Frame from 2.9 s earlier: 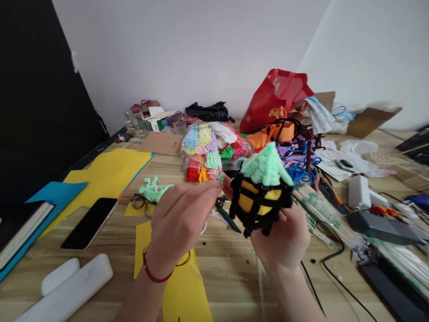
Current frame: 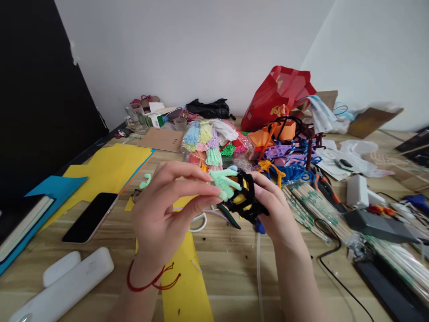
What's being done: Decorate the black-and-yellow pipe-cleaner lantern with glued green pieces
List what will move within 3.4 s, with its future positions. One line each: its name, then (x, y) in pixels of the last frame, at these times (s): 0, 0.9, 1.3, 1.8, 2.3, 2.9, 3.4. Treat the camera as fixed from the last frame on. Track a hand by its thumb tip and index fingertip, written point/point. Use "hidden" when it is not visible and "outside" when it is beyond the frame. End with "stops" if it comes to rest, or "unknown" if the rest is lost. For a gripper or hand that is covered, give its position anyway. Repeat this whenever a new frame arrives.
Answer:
black-and-yellow pipe-cleaner lantern with green roof: (239, 193) (240, 200) (238, 206) stops
left hand: (215, 189)/(222, 193) (221, 201)/(228, 196) (219, 202)/(223, 209) (218, 201)/(226, 208) (217, 200)/(228, 207) (216, 206)/(226, 203) (215, 198)/(229, 191)
right hand: (246, 184)/(239, 181) (240, 195)/(237, 191) (238, 198)/(235, 195) (237, 194)/(235, 193) (238, 194)/(234, 194) (238, 193)/(235, 193) (241, 190)/(237, 193)

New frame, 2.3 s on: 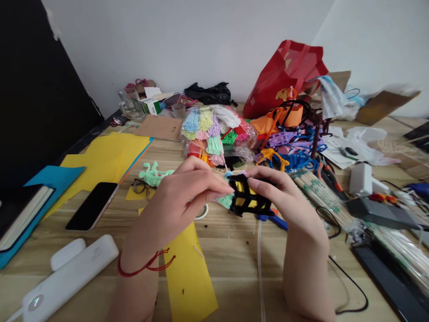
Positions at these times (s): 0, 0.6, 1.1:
left hand: (220, 189)/(232, 196) (219, 195)/(230, 192) (218, 187)/(234, 179)

